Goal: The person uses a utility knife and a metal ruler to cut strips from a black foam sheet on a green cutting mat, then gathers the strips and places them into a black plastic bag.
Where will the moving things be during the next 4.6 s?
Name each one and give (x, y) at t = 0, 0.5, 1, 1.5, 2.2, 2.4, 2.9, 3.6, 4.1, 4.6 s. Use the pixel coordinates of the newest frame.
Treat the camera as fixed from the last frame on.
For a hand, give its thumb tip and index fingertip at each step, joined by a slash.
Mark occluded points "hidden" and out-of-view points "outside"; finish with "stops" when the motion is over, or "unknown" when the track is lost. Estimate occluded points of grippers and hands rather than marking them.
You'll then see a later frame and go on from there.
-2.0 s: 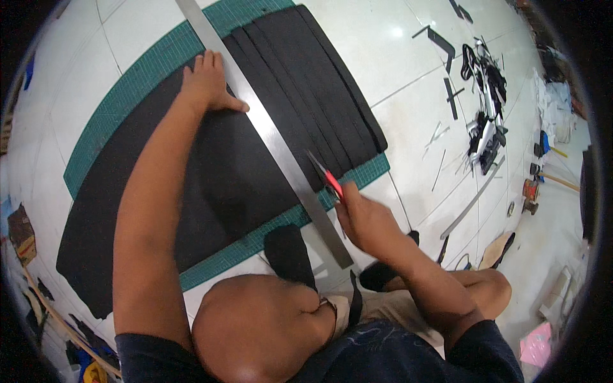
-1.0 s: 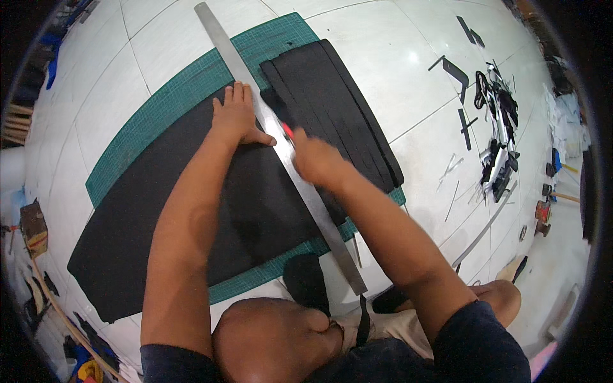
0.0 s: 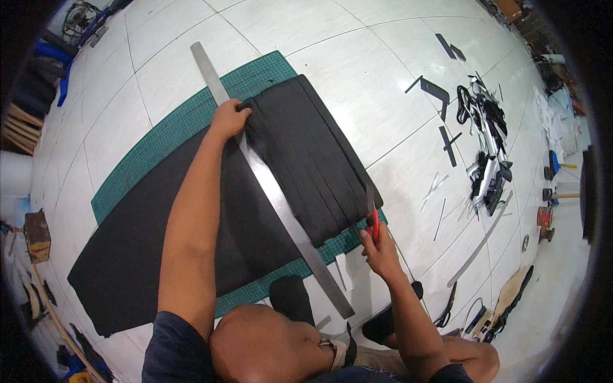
red utility knife: (374, 220) (413, 233) (412, 232) (412, 233) (412, 235) (413, 237) (413, 235) (413, 229) stops
black foam strip: (280, 172) (282, 168) (285, 166) (292, 160) (315, 147) (329, 145) hidden hidden hidden hidden
left hand: (251, 111)/(240, 106) (244, 104)/(233, 97) (249, 107)/(245, 96) (266, 101)/(256, 91) (285, 87)/(274, 80) (296, 83)/(283, 76) (217, 96)/(211, 102) (225, 117)/(212, 111) (237, 105)/(227, 101) (238, 105)/(229, 99)
right hand: (365, 231)/(370, 227) (401, 238)/(403, 240) (402, 236)/(404, 241) (401, 236)/(403, 242) (402, 239)/(404, 242) (403, 240)/(405, 243) (401, 238)/(403, 240) stops

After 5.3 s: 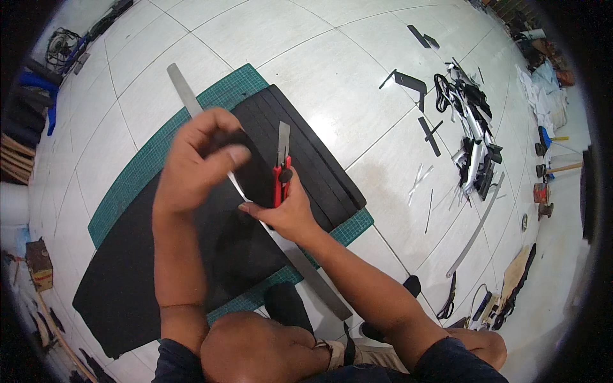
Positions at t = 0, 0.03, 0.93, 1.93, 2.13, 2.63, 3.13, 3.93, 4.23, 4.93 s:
red utility knife: (282, 172) (284, 182) (364, 216) (310, 283) (318, 275) (350, 259) (324, 252) (321, 250) (321, 239) (227, 116)
long metal ruler: (241, 191) (241, 191) (241, 191) (236, 193) (236, 195) (239, 199) (250, 213) (249, 213) (241, 202) (224, 182)
small white template strip: (334, 271) (334, 271) (334, 271) (334, 271) (334, 271) (320, 267) (307, 263) (306, 262) (301, 256) (224, 146)
black foam strip: (255, 177) (246, 169) (300, 151) (300, 151) (300, 151) (300, 151) (300, 151) (300, 151) (300, 151) hidden
left hand: (230, 139)/(225, 125) (219, 126)/(217, 113) (234, 91)/(221, 87) (218, 159)/(203, 145) (218, 163)/(203, 147) (230, 162)/(204, 142) (229, 160)/(202, 138) (229, 160)/(201, 140) (212, 155)/(202, 142) (210, 158)/(202, 145)
right hand: (248, 215)/(277, 171) (248, 216)/(280, 175) (345, 224)/(365, 218) (309, 297)/(316, 278) (317, 288)/(325, 274) (339, 271)/(352, 262) (309, 261)/(321, 251) (307, 261)/(318, 255) (301, 256)/(311, 245) (218, 139)/(230, 123)

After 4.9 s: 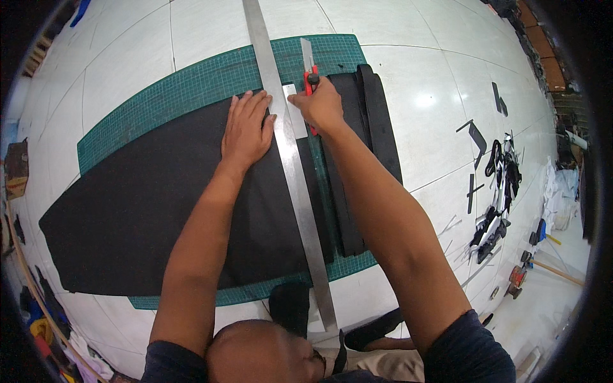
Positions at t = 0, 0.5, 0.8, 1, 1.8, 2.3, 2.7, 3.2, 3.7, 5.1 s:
red utility knife: (311, 79) (304, 77) (330, 144) (361, 278) (289, 100) (293, 119) (330, 275) (359, 283) (342, 277) (289, 102)
long metal ruler: (290, 158) (293, 162) (291, 175) (296, 181) (295, 180) (298, 184) (300, 205) (294, 189) (294, 189) (294, 175)
small white template strip: (295, 111) (295, 112) (308, 179) (341, 283) (359, 304) stops
black foam strip: hidden hidden hidden hidden hidden (306, 179) (306, 179) (306, 179) (303, 181) (317, 215)
left hand: (271, 117)/(269, 97) (271, 118)/(271, 99) (266, 117)/(266, 98) (276, 120)/(267, 92) (279, 170)/(268, 96) (277, 170)/(269, 94) (273, 163)/(268, 91) (282, 108)/(265, 78) (286, 82)/(284, 67) (272, 117)/(268, 94)
right hand: (290, 99)/(309, 87) (287, 100)/(306, 88) (304, 168)/(321, 151) (345, 290)/(359, 279) (285, 124)/(296, 114) (290, 141)/(300, 133) (332, 294)/(339, 284) (355, 302)/(363, 295) (336, 291)/(342, 285) (282, 122)/(298, 115)

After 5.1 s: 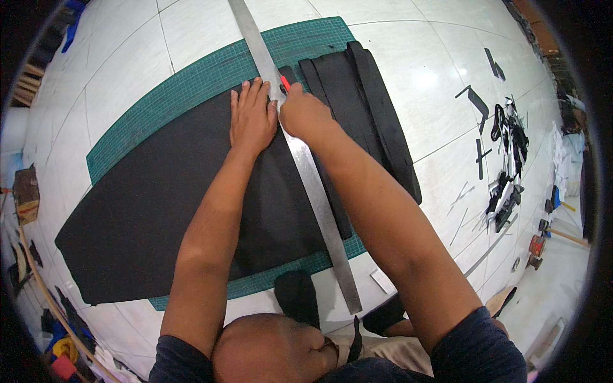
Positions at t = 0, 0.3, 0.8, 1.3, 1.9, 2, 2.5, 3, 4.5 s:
red utility knife: (285, 84) (306, 124) (384, 246) (467, 232) (457, 246) (451, 256) stops
long metal ruler: (300, 153) (298, 158) (443, 201) stops
black foam strip: (328, 190) (328, 190) (313, 147) (305, 152) hidden hidden hidden hidden hidden
tangle of thin black strips: (498, 123) (498, 123) (498, 123) (498, 123) (498, 123) (498, 123) (498, 123) (498, 123) (473, 170)
left hand: (272, 103)/(265, 82) (268, 102)/(260, 83) (291, 70)/(288, 61) (287, 63)/(266, 45) (282, 94)/(250, 55) (307, 107)/(278, 69) (328, 120)/(275, 113) (324, 128)/(274, 136) (444, 178)/(438, 178)
right hand: (282, 105)/(297, 97) (318, 146)/(322, 136) (373, 262)/(380, 251) (458, 244)/(465, 233) (445, 250)/(451, 245) (439, 257)/(447, 254) (448, 235)/(459, 224) (474, 107)/(477, 105) (506, 204)/(501, 200)

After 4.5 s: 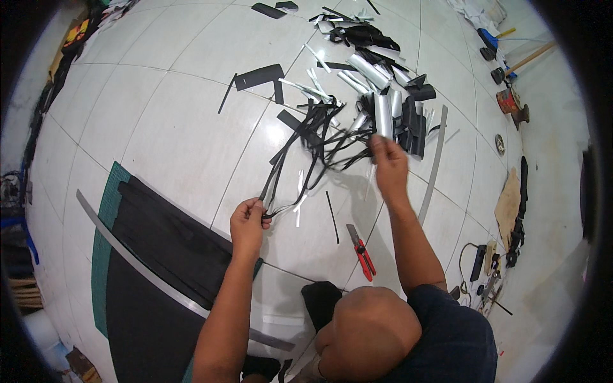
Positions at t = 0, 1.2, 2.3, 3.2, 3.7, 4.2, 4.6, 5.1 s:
thin black looped tie strip: (278, 168) (296, 208) (260, 174) (215, 157) (241, 165) (234, 166) (230, 169) (213, 172)
tangle of thin black strips: (326, 134) (335, 129) (362, 127) (336, 144) (356, 135) (347, 145) (347, 149) (390, 140)
left hand: (259, 200)/(262, 201) (268, 194)/(255, 182) (188, 179)/(189, 182) (149, 153)/(151, 151) (167, 170)/(168, 171) (307, 177)/(307, 156) (306, 176)/(302, 175) (250, 164)/(251, 163)
right hand: (375, 140)/(370, 138) (373, 104)/(383, 100) (345, 140)/(341, 131) (272, 157)/(276, 152) (319, 158)/(320, 155) (312, 173)/(312, 167) (322, 174)/(318, 167) (396, 122)/(400, 113)

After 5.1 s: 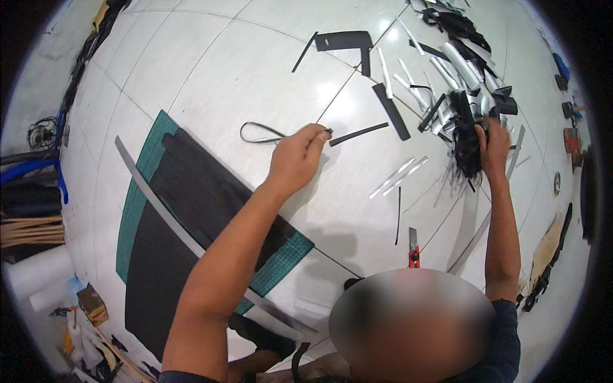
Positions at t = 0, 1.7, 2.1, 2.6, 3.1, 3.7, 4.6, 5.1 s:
bundle of black foam strips: (209, 190) (209, 190) (216, 204) (222, 205) (226, 200) (268, 169) (271, 144) (271, 144)
thin black looped tie strip: (273, 134) (311, 105) (311, 105) (311, 105) (311, 105) (311, 105) (326, 109) (321, 120)
left hand: (322, 137)/(322, 135) (152, 178)/(151, 193) (159, 159)/(162, 182) (167, 146)/(180, 165) (188, 130)/(201, 144) (277, 89)/(268, 92) (230, 124)/(231, 119) (219, 127)/(218, 126)
right hand: (479, 128)/(484, 119) (213, 145)/(218, 123) (181, 148)/(201, 126) (179, 156)/(196, 134) (194, 137)/(195, 130) (273, 101)/(268, 84) (342, 113)/(342, 107) (331, 123)/(335, 121)

